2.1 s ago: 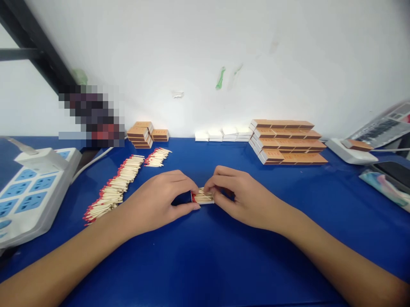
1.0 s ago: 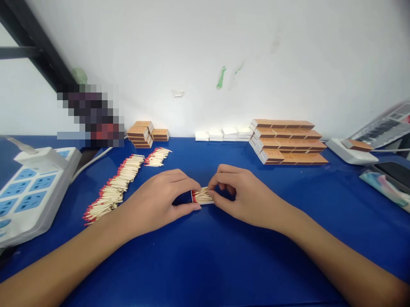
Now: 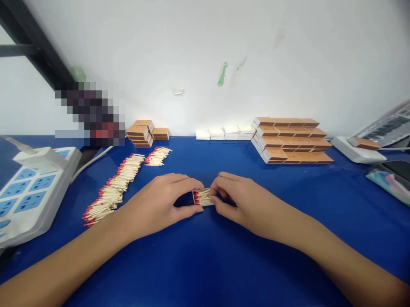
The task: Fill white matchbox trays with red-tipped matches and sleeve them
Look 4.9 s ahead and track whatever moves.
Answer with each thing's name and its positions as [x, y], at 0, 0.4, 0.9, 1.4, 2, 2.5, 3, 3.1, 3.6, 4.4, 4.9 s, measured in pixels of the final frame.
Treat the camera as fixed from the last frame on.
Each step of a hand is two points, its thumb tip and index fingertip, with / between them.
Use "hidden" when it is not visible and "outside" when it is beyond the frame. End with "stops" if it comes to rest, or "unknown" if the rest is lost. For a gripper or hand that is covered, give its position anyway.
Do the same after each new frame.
left hand: [201, 206]/[204, 191] [201, 207]/[204, 191] [201, 207]/[204, 193] [202, 207]/[200, 203] [202, 207]/[200, 204] [202, 207]/[203, 192] [202, 207]/[203, 196] [202, 207]/[203, 195] [202, 206]/[201, 198] [198, 206]/[204, 187] [199, 206]/[198, 193]
right hand: [217, 200]/[219, 205] [214, 194]/[215, 199] [214, 194]/[216, 201] [210, 189]/[213, 200] [211, 194]/[211, 199] [211, 196]/[215, 202] [213, 196]/[210, 201] [213, 196]/[210, 201] [215, 194]/[210, 197] [215, 204]/[201, 211] [217, 185]/[206, 187]

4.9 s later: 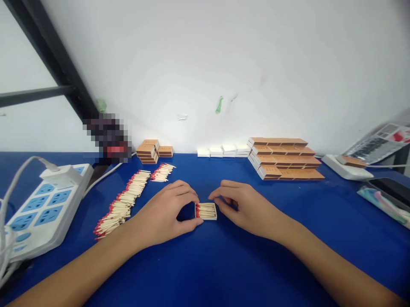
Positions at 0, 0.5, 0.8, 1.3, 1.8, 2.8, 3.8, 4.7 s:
white tray filled with matches: [206, 211] [203, 209] [204, 209] [203, 209] [202, 206] [197, 192] [201, 201] hidden
brown matchbox sleeve: [166, 149] [166, 149] [166, 149] [166, 151] [169, 148] [217, 191] [214, 200] [255, 156]
left hand: [202, 221]/[201, 209] [199, 219]/[196, 210] [201, 219]/[199, 209] [200, 220]/[197, 210] [199, 215]/[196, 207] [193, 200]/[191, 193] [204, 216]/[198, 198] [205, 215]/[198, 190]
right hand: [218, 201]/[208, 203] [226, 180]/[219, 181] [175, 161]/[177, 153] [166, 156]/[170, 147] [170, 148]/[174, 146] [221, 199]/[217, 184] [217, 212]/[213, 192] [258, 166]/[257, 150]

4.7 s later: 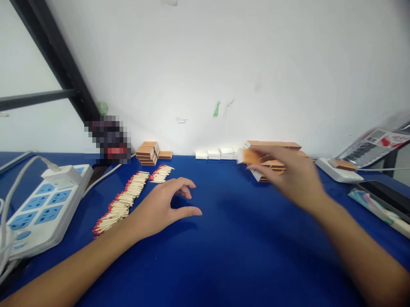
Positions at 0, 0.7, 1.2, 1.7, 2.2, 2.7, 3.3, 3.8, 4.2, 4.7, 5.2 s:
brown matchbox sleeve: [251, 157] [321, 193] [288, 175] [283, 176] [281, 173] hidden hidden hidden [280, 174] stops
white matchbox tray: hidden hidden hidden hidden hidden hidden hidden [228, 150] [192, 196] [190, 203] [190, 203]
small bunch of red-tipped matches: [161, 174] [161, 174] [161, 174] [161, 174] [161, 174] [161, 174] [161, 174] [161, 174] [161, 174] [159, 173] [173, 175]
left hand: [202, 213]/[196, 189] [197, 207]/[196, 197] [195, 206]/[196, 200] [195, 207]/[194, 203] [195, 208]/[194, 205] [195, 207]/[194, 207] [194, 206]/[192, 205] [190, 202]/[190, 203] [170, 170]/[171, 164] [145, 149]/[145, 149] [147, 152]/[147, 150]
right hand: [254, 166]/[252, 151] [304, 183]/[328, 188] [280, 176]/[293, 175] [285, 179]/[293, 178] [278, 172]/[295, 171] [252, 174]/[266, 175] [250, 173]/[264, 176] [228, 149]/[230, 153] [199, 194]/[200, 197] [147, 185]/[161, 165] unknown

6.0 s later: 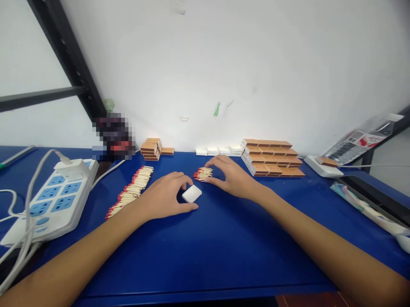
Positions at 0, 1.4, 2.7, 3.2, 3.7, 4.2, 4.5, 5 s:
white matchbox tray: [192, 194] [200, 198] [201, 196] [198, 191] [198, 198] stops
left hand: [197, 208]/[193, 190] [196, 204]/[196, 195] [196, 202]/[196, 193] [193, 199]/[193, 191] [194, 202]/[193, 194] stops
right hand: [207, 179]/[205, 171] [210, 195]/[211, 198] [213, 182]/[215, 184] [214, 182]/[215, 185] [212, 188]/[212, 188] [206, 184]/[207, 185] [209, 185]/[208, 186] [209, 186]/[210, 187]

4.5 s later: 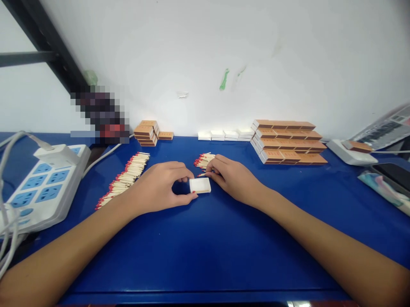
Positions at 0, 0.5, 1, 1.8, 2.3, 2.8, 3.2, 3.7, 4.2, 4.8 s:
right hand: [211, 173]/[209, 175] [211, 174]/[212, 176] [211, 177]/[209, 178] [214, 171]/[215, 173] [215, 172]/[214, 173] [213, 171]/[213, 171] [213, 170]/[214, 172] [219, 170]/[219, 174] [215, 174]/[217, 176] [211, 173]/[213, 176]

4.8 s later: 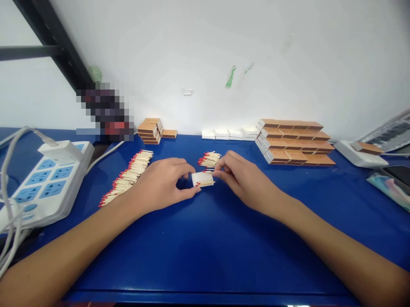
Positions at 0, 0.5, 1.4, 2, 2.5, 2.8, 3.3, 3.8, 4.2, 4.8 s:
red-tipped match: [209, 171] [205, 186] hidden hidden hidden hidden hidden hidden hidden hidden
red-tipped match: hidden hidden [212, 168] [213, 170] [204, 178] hidden hidden hidden hidden hidden
red-tipped match: hidden hidden hidden hidden hidden [207, 170] [208, 171] [208, 172] [206, 172] [203, 180]
right hand: [216, 172]/[217, 175] [213, 182]/[214, 183] [219, 170]/[218, 167] [222, 168]/[221, 170] [214, 177]/[214, 178] [215, 172]/[215, 174] [215, 172]/[215, 173] [220, 171]/[221, 173] [213, 173]/[215, 174] [214, 176]/[214, 177]

